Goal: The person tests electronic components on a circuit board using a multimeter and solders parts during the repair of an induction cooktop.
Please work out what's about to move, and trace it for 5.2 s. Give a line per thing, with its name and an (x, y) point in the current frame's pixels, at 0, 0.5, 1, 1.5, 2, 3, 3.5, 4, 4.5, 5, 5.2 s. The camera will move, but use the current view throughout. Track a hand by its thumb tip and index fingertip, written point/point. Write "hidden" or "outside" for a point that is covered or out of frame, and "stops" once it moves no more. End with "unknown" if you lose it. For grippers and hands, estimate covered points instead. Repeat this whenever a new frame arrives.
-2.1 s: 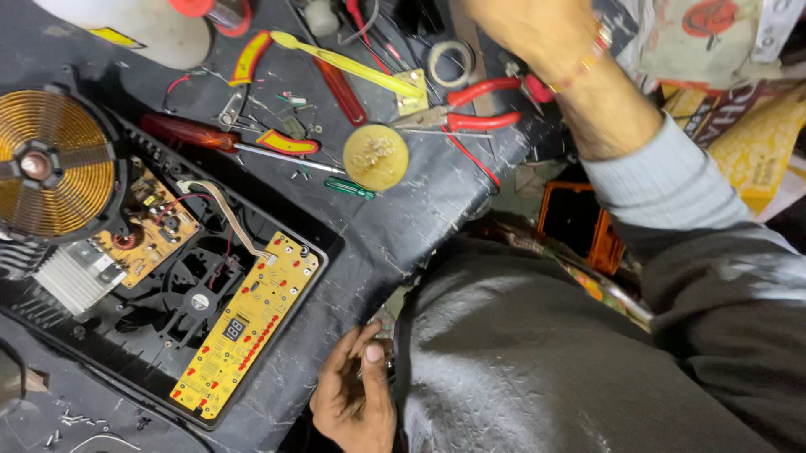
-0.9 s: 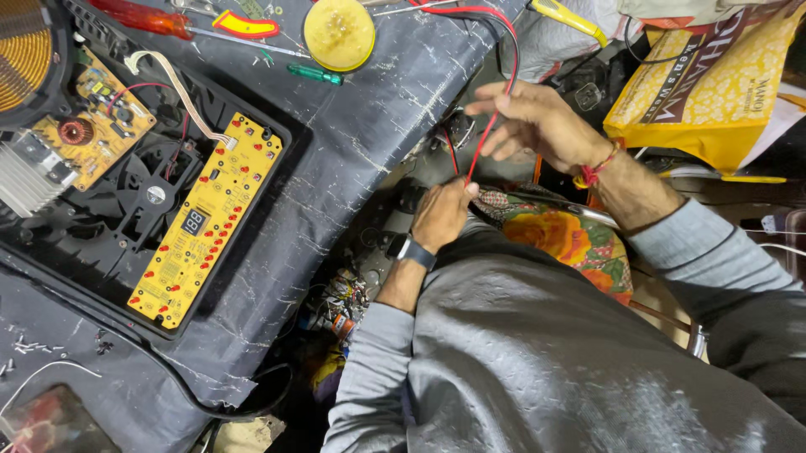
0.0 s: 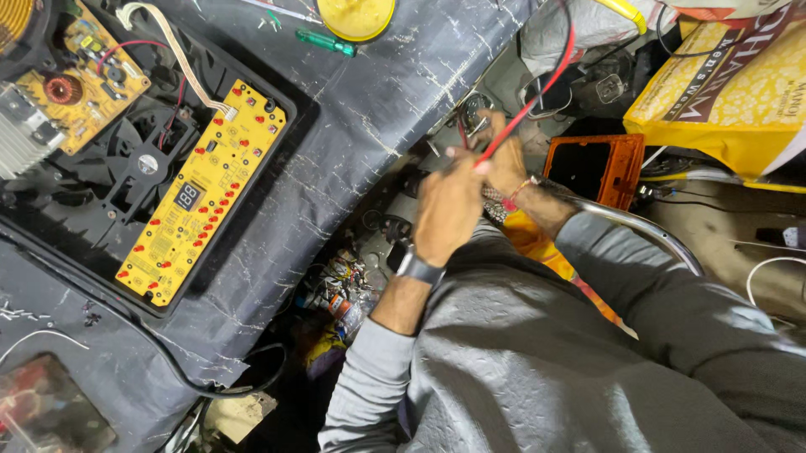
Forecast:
grey multimeter probe with red lead: (474, 145) (488, 115) (497, 230) (261, 451) outside outside outside (17, 326) (25, 316) (43, 315) (48, 313)
grey multimeter probe with black lead: hidden (504, 119) hidden hidden hidden (126, 339) (83, 209) (79, 223) (100, 217) (123, 217) (129, 213)
left hand: (484, 172)/(486, 166) (468, 224)/(465, 203) (476, 267)/(477, 241) (325, 451)/(277, 445) outside outside outside (31, 306)/outside (39, 303)/(0, 286) (51, 294)/(19, 287) (56, 295)/(23, 288)
right hand: (474, 143)/(473, 133) (486, 103)/(478, 114) (495, 222)/(489, 239) (375, 389)/(301, 343) (113, 49)/(145, 46) (136, 338)/(100, 336) (70, 221)/(54, 204) (82, 237)/(53, 224) (104, 235)/(80, 221) (125, 234)/(102, 220) (129, 229)/(108, 215)

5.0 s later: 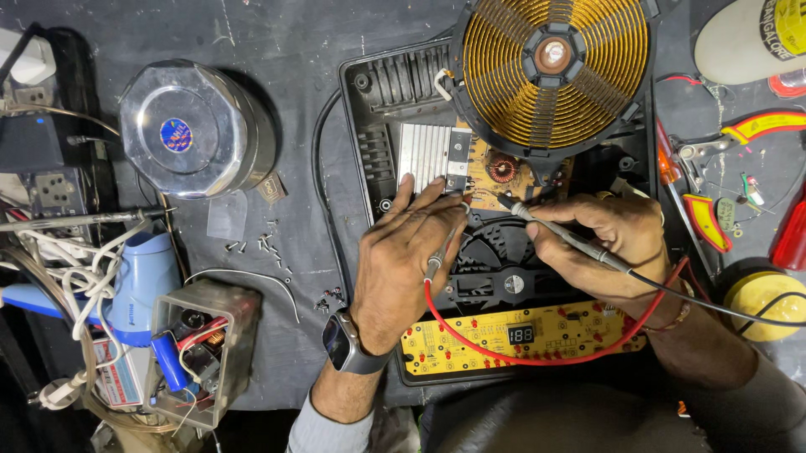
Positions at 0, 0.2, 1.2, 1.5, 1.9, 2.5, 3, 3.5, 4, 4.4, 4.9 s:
grey multimeter probe with red lead: (443, 243) (443, 243) (442, 244) (447, 242) (446, 242) (441, 238) (449, 241) (456, 245) (428, 238) stops
grey multimeter probe with black lead: (567, 235) (572, 237) (576, 225) (585, 215) (577, 215) (580, 220) (570, 222) (565, 225) stops
left hand: (457, 229)/(462, 214) (453, 230)/(460, 216) (456, 231)/(460, 216) (454, 233)/(461, 211) (447, 238)/(462, 210) (459, 227)/(459, 212) (460, 230)/(463, 209) (453, 237)/(470, 205) (453, 222)/(445, 213) stops
right hand: (536, 235)/(536, 212) (539, 232)/(543, 212) (539, 219)/(545, 203) (545, 214)/(545, 201) (549, 221)/(538, 206) (537, 212)/(541, 197) (532, 219)/(535, 202) (532, 221)/(533, 205) (530, 219)/(533, 203) (525, 223)/(530, 207) (519, 224)/(522, 207)

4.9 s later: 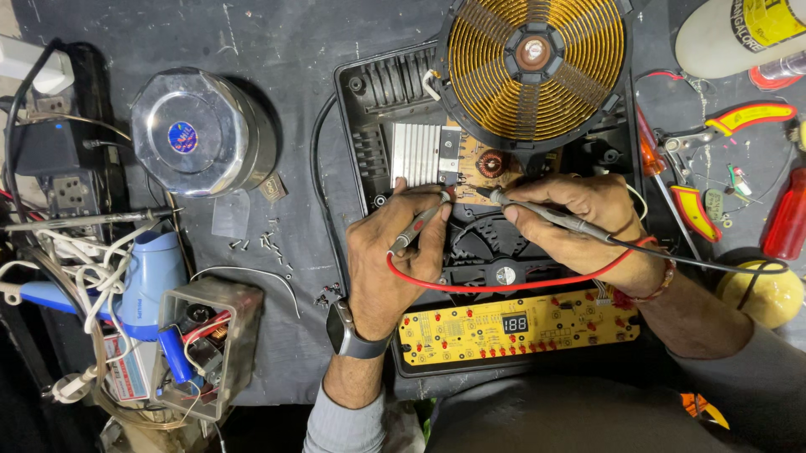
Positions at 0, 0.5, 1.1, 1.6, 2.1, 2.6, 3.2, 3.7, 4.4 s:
grey multimeter probe with red lead: (417, 223) (418, 224) (418, 225) (416, 223) (424, 238) stops
grey multimeter probe with black lead: (548, 215) (559, 208) (566, 225) (558, 224) (561, 219) (562, 221) (561, 220) (561, 223) (562, 226)
left hand: (442, 206)/(435, 203) (440, 210)/(433, 207) (438, 209)/(429, 211) (438, 211)/(428, 210) (443, 230)/(436, 226) (446, 230)/(438, 226) (445, 229)/(441, 224) (435, 236)/(444, 221) (441, 230)/(439, 222)
right hand: (510, 215)/(512, 198) (516, 204)/(519, 188) (524, 220)/(529, 210) (524, 223)/(524, 211) (525, 217)/(530, 204) (525, 216)/(530, 205) (524, 217)/(529, 205) (524, 219)/(531, 209) (528, 225)/(531, 212)

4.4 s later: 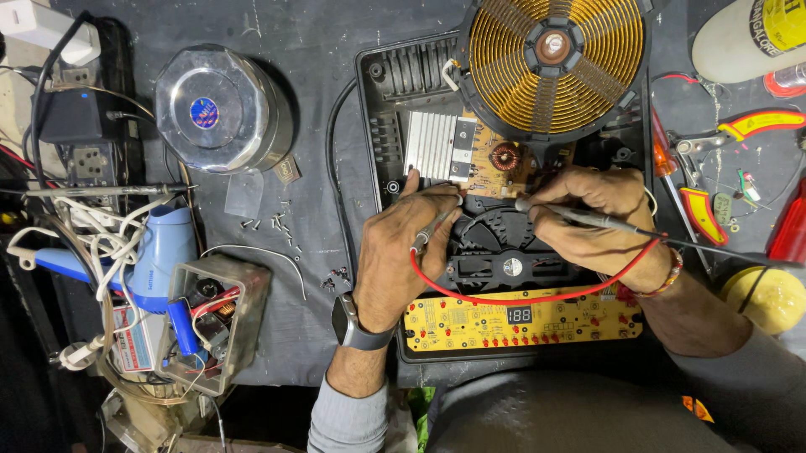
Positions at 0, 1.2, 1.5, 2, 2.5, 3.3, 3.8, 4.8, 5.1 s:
grey multimeter probe with red lead: (435, 221) (442, 229) (442, 227) (441, 223) (438, 223) (489, 190) (482, 187) (460, 179) (457, 181)
grey multimeter probe with black lead: (574, 215) (575, 212) (572, 215) (632, 226) (599, 233) (603, 221) (603, 220) (600, 207) (620, 221)
left hand: (452, 213)/(451, 205) (446, 224)/(460, 207) (449, 223)/(461, 206) (456, 214)/(460, 200) (467, 215)/(464, 201) (517, 192)/(515, 180) (511, 187)/(506, 178) (496, 177)/(490, 176) (491, 179)/(486, 176)
right hand: (540, 213)/(543, 200) (541, 208)/(548, 200) (540, 212)/(544, 203) (587, 207)/(588, 193) (561, 218)/(573, 203) (565, 209)/(573, 192) (568, 210)/(572, 191) (561, 197)/(566, 177) (571, 203)/(578, 187)

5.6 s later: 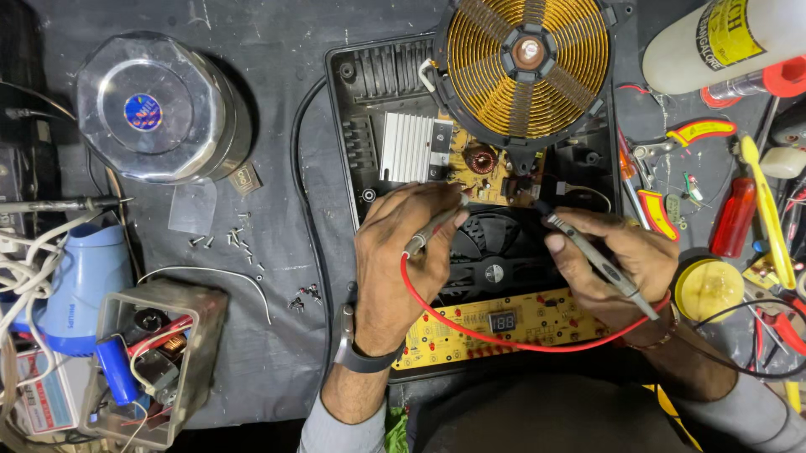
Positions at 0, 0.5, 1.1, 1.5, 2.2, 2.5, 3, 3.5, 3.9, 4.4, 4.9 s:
grey multimeter probe with red lead: (433, 226) (425, 217) (420, 212) (416, 208) (420, 207) (420, 207) (599, 373) (752, 281) (727, 160) (681, 234) (625, 231)
grey multimeter probe with black lead: (597, 262) (567, 234) (567, 227) (568, 228) (567, 229) (570, 230) (682, 389) outside outside (773, 212) (790, 178)
brown circuit board with heatsink: (466, 157) (466, 157) (466, 157) (466, 157) (466, 157) (466, 157) (466, 157) (460, 132) (486, 170) (491, 210) (489, 208)
round copper induction coil: (528, 53) (528, 53) (528, 53) (528, 53) (528, 53) (528, 53) (528, 53) (528, 53) (547, 57) (538, 101) (506, 102)
left hand: (458, 212)/(452, 195) (452, 204)/(448, 195) (447, 202)/(444, 193) (447, 202)/(445, 193) (454, 203)/(446, 195) (453, 203)/(445, 196) (552, 340)/(555, 327) (395, 179)/(421, 78) (429, 220)/(435, 131) (446, 273)/(441, 193) (455, 270)/(441, 198)
right hand: (556, 238)/(564, 215) (530, 221)/(541, 203) (524, 215)/(531, 197) (523, 219)/(527, 201) (526, 220)/(532, 201) (530, 219)/(536, 200) (617, 381)/(640, 336) (794, 239)/(784, 228) outside/(775, 144) outside/(772, 198) (717, 137)/(686, 191)

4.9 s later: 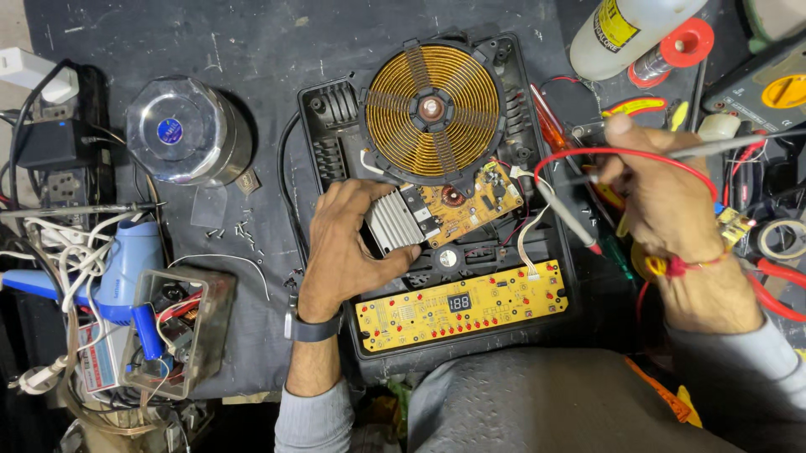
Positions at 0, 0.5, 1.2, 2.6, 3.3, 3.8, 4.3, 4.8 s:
grey multimeter probe with red lead: (567, 216) (551, 185) (566, 106) (570, 116) stops
grey multimeter probe with black lead: (686, 152) (566, 64) (510, 152) (597, 199) (578, 197) (577, 188) (579, 181) (607, 208)
brown circuit board with heatsink: (445, 204) (445, 187) (433, 176) (439, 168) (439, 172) (440, 169) stops
round copper induction coil: (431, 109) (429, 62) (406, 48) stops
left hand: (411, 252)/(393, 190) (406, 242)/(395, 172) (393, 225)/(388, 156) (381, 214)/(391, 146) (383, 213)/(391, 147) (386, 210)/(394, 143) stops
right hand: (620, 126)/(609, 175) (514, 60)/(546, 38) (507, 168)/(509, 149) (549, 201)/(550, 189) (536, 187)/(541, 182) (534, 187)/(539, 180) (536, 187)/(542, 177) (569, 178)/(581, 168)

